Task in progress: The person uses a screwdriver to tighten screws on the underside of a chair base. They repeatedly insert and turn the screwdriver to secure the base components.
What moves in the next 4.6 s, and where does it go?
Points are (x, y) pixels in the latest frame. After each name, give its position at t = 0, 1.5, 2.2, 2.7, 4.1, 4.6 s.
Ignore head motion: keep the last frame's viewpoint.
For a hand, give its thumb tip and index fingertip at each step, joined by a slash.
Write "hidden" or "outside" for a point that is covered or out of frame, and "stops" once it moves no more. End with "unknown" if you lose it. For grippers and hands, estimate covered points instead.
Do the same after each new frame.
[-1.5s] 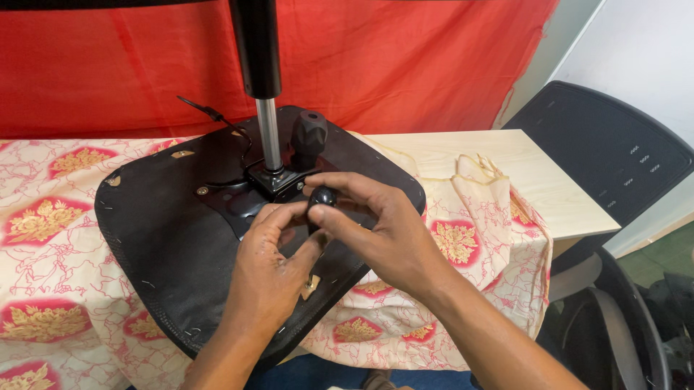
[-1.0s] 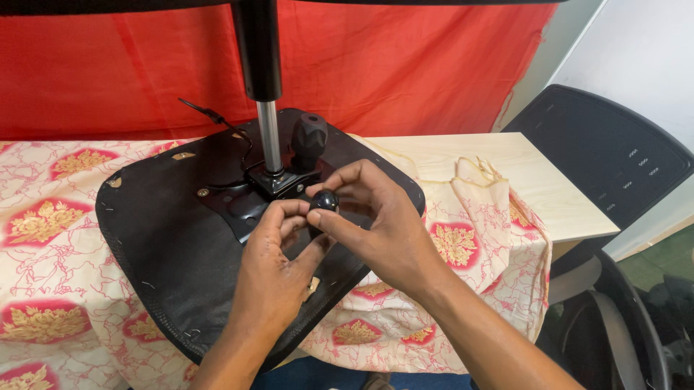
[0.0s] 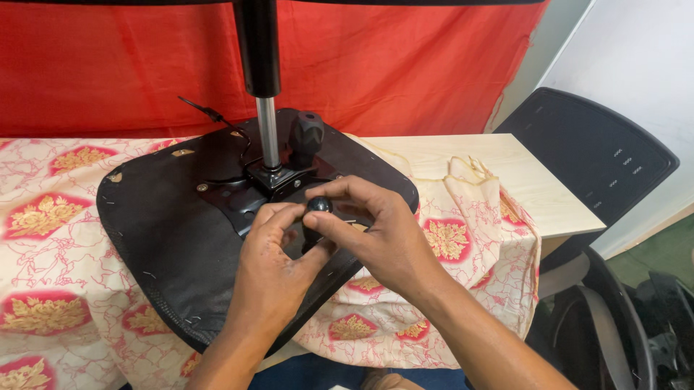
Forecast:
black-handled screwdriver: (316, 219) (331, 243) (320, 235) (323, 229) (331, 238) (336, 234)
left hand: (332, 240)/(319, 210) (339, 248)/(335, 227) (338, 260)/(322, 226) (330, 252)/(327, 238) (340, 258)/(330, 225) (352, 247)/(340, 213)
right hand: (314, 217)/(309, 197) (334, 246)/(324, 217) (319, 244)/(325, 219) (313, 233)/(309, 206) (320, 243)/(318, 222) (335, 237)/(334, 219)

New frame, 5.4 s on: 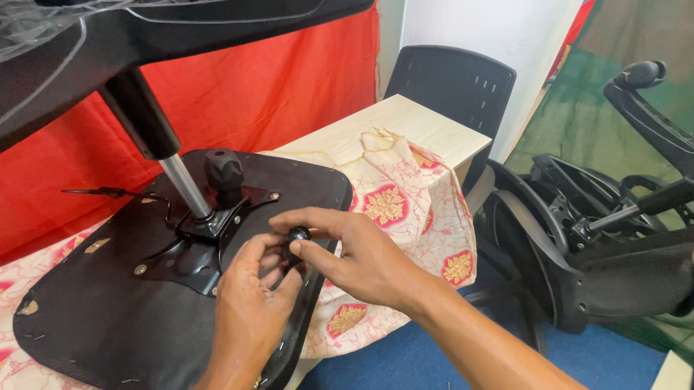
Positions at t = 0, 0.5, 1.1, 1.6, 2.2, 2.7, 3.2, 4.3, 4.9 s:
black-handled screwdriver: (296, 246) (298, 248) (296, 245) (303, 238) (305, 234) (303, 239) (287, 240) (276, 232) (276, 239)
left hand: (302, 267)/(290, 243) (306, 269)/(289, 242) (303, 261)/(294, 239) (311, 255)/(297, 234) (312, 252)/(299, 227) (310, 258)/(290, 229) (301, 258)/(283, 236) (290, 246)/(269, 218) (292, 253)/(279, 225)
right hand: (294, 248)/(275, 222) (289, 247)/(275, 228) (295, 250)/(281, 221) (305, 239)/(302, 217) (315, 237)/(297, 204) (296, 241)/(304, 218) (277, 244)/(276, 226) (274, 235)/(276, 214) (267, 242)/(283, 226)

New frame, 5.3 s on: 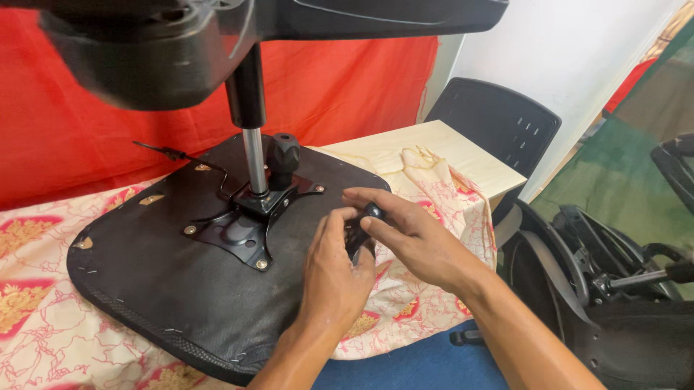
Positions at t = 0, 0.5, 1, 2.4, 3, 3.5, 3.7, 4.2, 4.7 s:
black-handled screwdriver: (361, 230) (347, 236) (299, 241) (389, 170) (388, 170) (382, 175) (381, 175) (379, 176) (386, 169)
left hand: (368, 243)/(357, 213) (355, 248)/(340, 222) (306, 253)/(296, 232) (340, 238)/(328, 226) (350, 241)/(355, 236) (347, 240)/(349, 233) (348, 240)/(351, 231) (360, 250)/(348, 233) (363, 243)/(344, 220)
right hand: (363, 223)/(348, 194) (347, 236)/(338, 206) (294, 253)/(286, 225) (396, 152)/(390, 136) (390, 158)/(380, 144) (383, 161)/(373, 148) (381, 163)/(372, 149) (379, 165)/(369, 150) (388, 153)/(378, 139)

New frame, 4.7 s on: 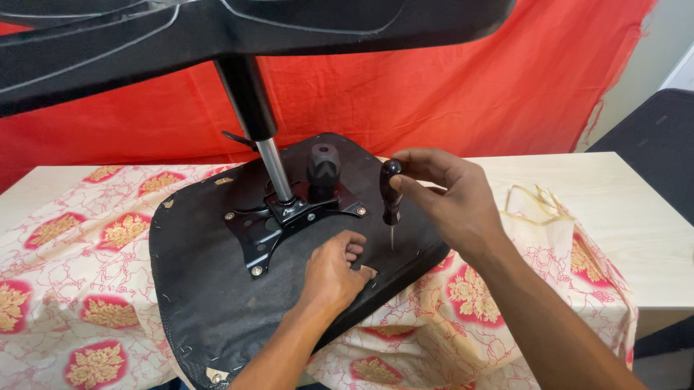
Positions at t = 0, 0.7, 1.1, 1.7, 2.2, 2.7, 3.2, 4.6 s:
black-handled screwdriver: (391, 203) (370, 214) (370, 216) (371, 219) (373, 219) (375, 216) (378, 215) (379, 221)
left hand: (372, 277)/(362, 243) (368, 261)/(370, 252) (365, 261)/(368, 253) (369, 263)/(372, 255) (369, 262)/(373, 254) (367, 260)/(374, 253) (378, 247)/(372, 230) (387, 216)/(363, 186)
right hand: (397, 183)/(394, 162) (380, 186)/(377, 163) (381, 191)/(376, 168) (381, 197)/(379, 170) (379, 199)/(381, 173) (376, 192)/(376, 170) (366, 192)/(383, 168) (372, 186)/(386, 177)

